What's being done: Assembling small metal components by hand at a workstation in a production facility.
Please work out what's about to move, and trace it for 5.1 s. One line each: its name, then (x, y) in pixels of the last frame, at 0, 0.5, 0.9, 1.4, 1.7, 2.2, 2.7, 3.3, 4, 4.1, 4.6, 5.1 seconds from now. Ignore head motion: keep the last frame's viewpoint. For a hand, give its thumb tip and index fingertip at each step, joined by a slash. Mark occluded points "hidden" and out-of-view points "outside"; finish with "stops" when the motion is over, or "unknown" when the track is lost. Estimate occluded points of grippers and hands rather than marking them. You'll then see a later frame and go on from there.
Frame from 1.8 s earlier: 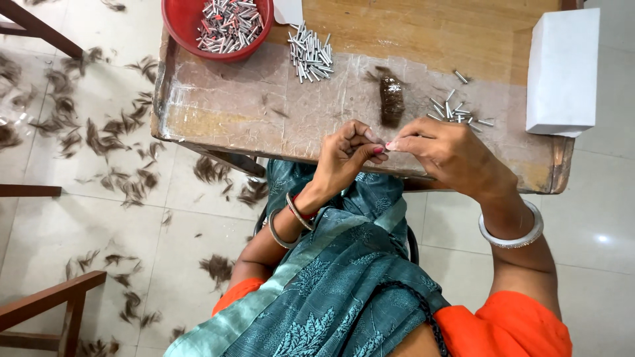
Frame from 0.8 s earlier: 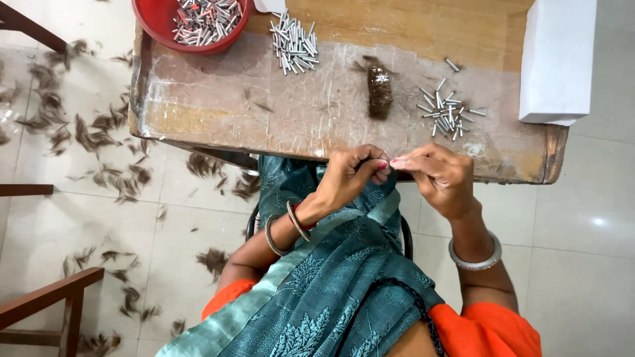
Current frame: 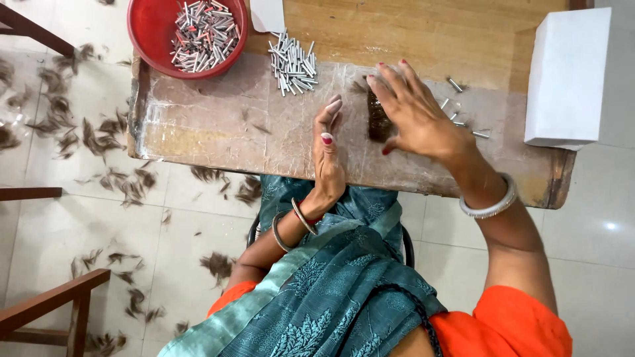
brown hair bundle: (378, 117) (383, 140) (372, 136) (365, 139) (370, 126) stops
small tuft of brown hair: hidden hidden hidden hidden hidden hidden (368, 150) (383, 148) (381, 162) (383, 153) (372, 145) (384, 143)
left hand: (325, 137)/(336, 101) (330, 133)/(343, 100) (333, 138)/(349, 101) (342, 145)/(350, 103) (310, 141)/(316, 98) (309, 137)/(320, 96) (366, 157)/(369, 139) (369, 160)/(367, 143) (377, 165)/(383, 160) (375, 155)/(378, 152) (359, 138)/(359, 135) (374, 141)/(382, 140)
right hand: (383, 151)/(374, 74) (391, 151)/(377, 129) (380, 169)/(395, 109) (413, 156)/(389, 107) (389, 158)/(393, 141) (375, 148)/(377, 141) (373, 152)/(377, 147) (390, 153)/(394, 146) (388, 169)/(388, 164) (390, 157)/(387, 151) (388, 139)/(389, 131) (381, 144)/(383, 142)

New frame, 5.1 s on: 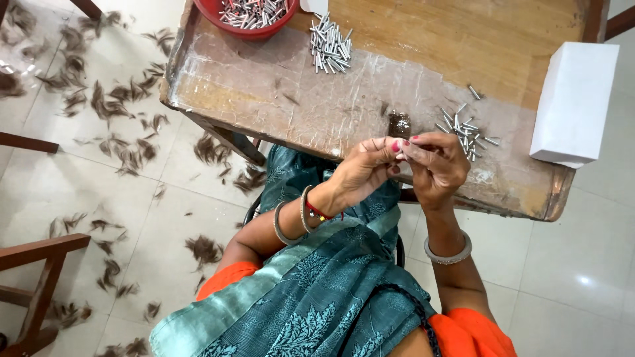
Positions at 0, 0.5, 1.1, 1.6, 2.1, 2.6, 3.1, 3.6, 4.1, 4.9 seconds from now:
small silver metal ferrule: hidden hidden hidden (434, 143) (423, 153) (418, 145) (410, 150) (404, 149) (409, 156) (408, 162)
small tuft of brown hair: (405, 148) (457, 152) (452, 143) (440, 145) (417, 161) (424, 150) (414, 151) (411, 148) (411, 155) hidden
left hand: (394, 146)/(402, 147) (371, 40)/(372, 51) (345, 24)/(343, 24) (411, 154)/(431, 145) (410, 169)/(425, 153) (408, 140)/(412, 139) (406, 145)/(410, 151) (391, 146)/(396, 133) (395, 155)/(403, 149) (391, 156)/(400, 152)
right hand: (403, 148)/(407, 145) (459, 146)/(461, 148) (458, 146)/(456, 144) (439, 152)/(435, 147) (417, 164)/(414, 154) (423, 160)/(431, 144) (410, 151)/(412, 147) (426, 153)/(428, 152) (420, 159)/(422, 155) (414, 160)/(416, 160)

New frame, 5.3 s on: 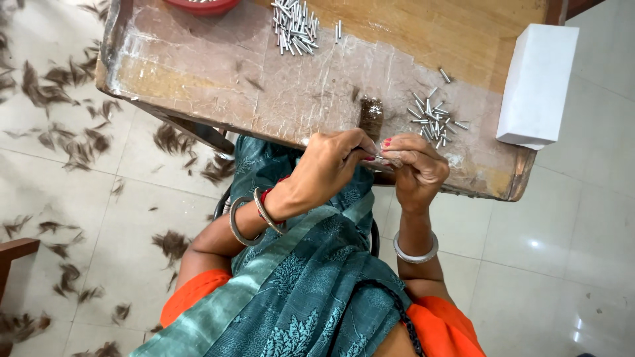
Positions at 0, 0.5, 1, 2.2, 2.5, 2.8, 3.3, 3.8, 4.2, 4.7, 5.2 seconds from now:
small silver metal ferrule: (379, 157) (385, 152) (393, 149) (394, 155) (389, 160) (394, 163) (397, 166) (395, 171) (389, 182) hidden hidden
left hand: (361, 152)/(369, 147) (370, 145)/(375, 142) (380, 146)/(378, 139) (380, 156)/(385, 150) (380, 157)/(384, 153) (381, 160)/(388, 155) (385, 161)/(389, 164) (383, 167)/(387, 169) (376, 175)/(381, 178) (342, 120)/(355, 92) (335, 120)/(341, 82)
right hand: (387, 150)/(387, 151) (389, 147)/(388, 147) (401, 160)/(409, 133) (414, 161)/(401, 156) (412, 167)/(397, 160) (419, 169)/(405, 161) (419, 171)/(409, 168) (413, 174)/(408, 172) (399, 185)/(397, 185) (413, 146)/(422, 122) (400, 144)/(410, 112)

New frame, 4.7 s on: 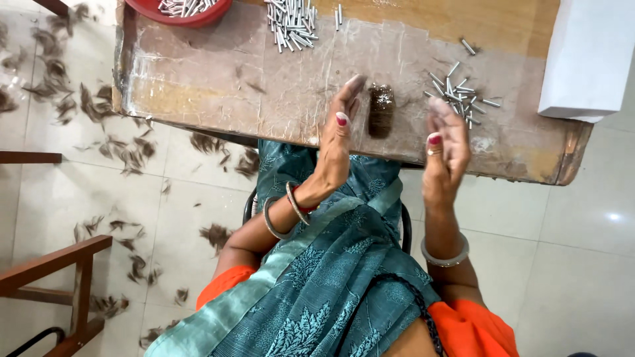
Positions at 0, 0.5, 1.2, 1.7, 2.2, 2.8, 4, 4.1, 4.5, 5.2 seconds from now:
small silver metal ferrule: (336, 19) (336, 19) (336, 19) (336, 19) (336, 19) (336, 19) (336, 19) (336, 19) (336, 19) (380, 72)
small tuft of brown hair: hidden hidden hidden (379, 128) (383, 141) (402, 154) (401, 124) (401, 125) (454, 122) (457, 130)
left hand: (347, 117)/(361, 83) (340, 118)/(347, 75) (317, 106)/(332, 64) (372, 133)/(377, 117) (374, 144)/(377, 130) (391, 167)/(404, 148) (392, 121)/(397, 123) (393, 124)/(401, 128) (408, 83)/(415, 85) (368, 39)/(362, 46)
right hand: (430, 133)/(440, 105) (413, 134)/(424, 96) (385, 130)/(391, 122) (381, 129)/(387, 127) (387, 143)/(391, 139) (401, 165)/(401, 157) (405, 127)/(412, 118) (406, 128)/(408, 125) (457, 119)/(457, 125) (464, 135)/(464, 132)

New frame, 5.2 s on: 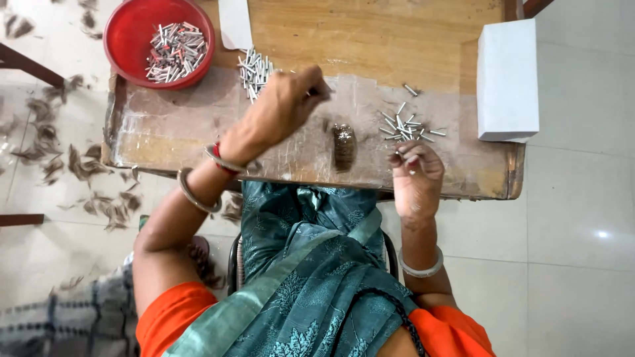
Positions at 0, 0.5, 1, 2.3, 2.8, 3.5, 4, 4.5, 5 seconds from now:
small silver metal ferrule: (336, 113) (368, 146) (368, 142) (367, 157) (369, 161) (364, 165) (352, 160) (353, 149) (355, 149)
small tuft of brown hair: (406, 156) (382, 146) (378, 146) (370, 157) (369, 159) hidden hidden hidden hidden
left hand: (320, 88)/(316, 94) (356, 164)/(363, 149) (360, 149)/(362, 140) (353, 158)/(357, 151) (353, 161)/(358, 155) (348, 162)/(351, 159) (339, 158)/(341, 155) (345, 147)/(342, 144) (345, 150)/(339, 146)
right hand: (412, 159)/(412, 157) (378, 155)/(376, 142) (377, 151)/(371, 140) (381, 155)/(386, 156) (378, 162)/(381, 160) (371, 163)/(372, 163) (354, 156)/(354, 154) (356, 146)/(355, 143) (364, 152)/(349, 140)

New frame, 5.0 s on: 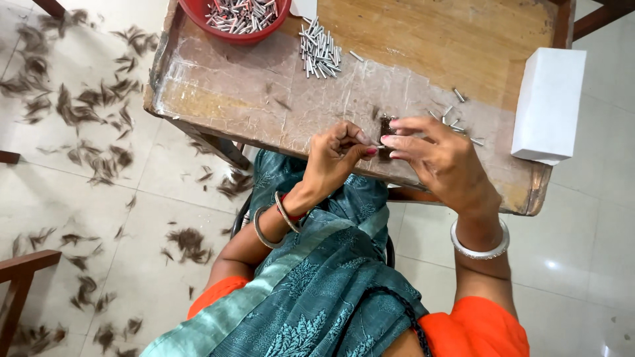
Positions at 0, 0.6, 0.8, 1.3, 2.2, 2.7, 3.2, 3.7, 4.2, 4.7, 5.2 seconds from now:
small silver metal ferrule: (380, 148) (383, 151) (384, 142) (372, 141) (393, 184) (396, 191) (397, 192) (395, 197) (395, 198) (393, 198) hidden
left hand: (371, 147)/(366, 142) (372, 145)/(369, 143) (371, 143)/(365, 137) (363, 141)/(357, 135) (380, 181)/(384, 174) (386, 191)/(391, 186) (385, 189)/(391, 187) (384, 192)/(388, 194) (384, 196)/(387, 196) (383, 194)/(386, 192) (349, 147)/(360, 113)
right hand: (398, 152)/(388, 137) (393, 152)/(385, 140) (388, 150)/(382, 125) (469, 193)/(456, 194) (400, 194)/(398, 187) (405, 194)/(407, 192) (401, 193)/(408, 191) (398, 196)/(407, 191) (400, 200)/(405, 197) (396, 197)/(402, 194) (418, 168)/(409, 133)

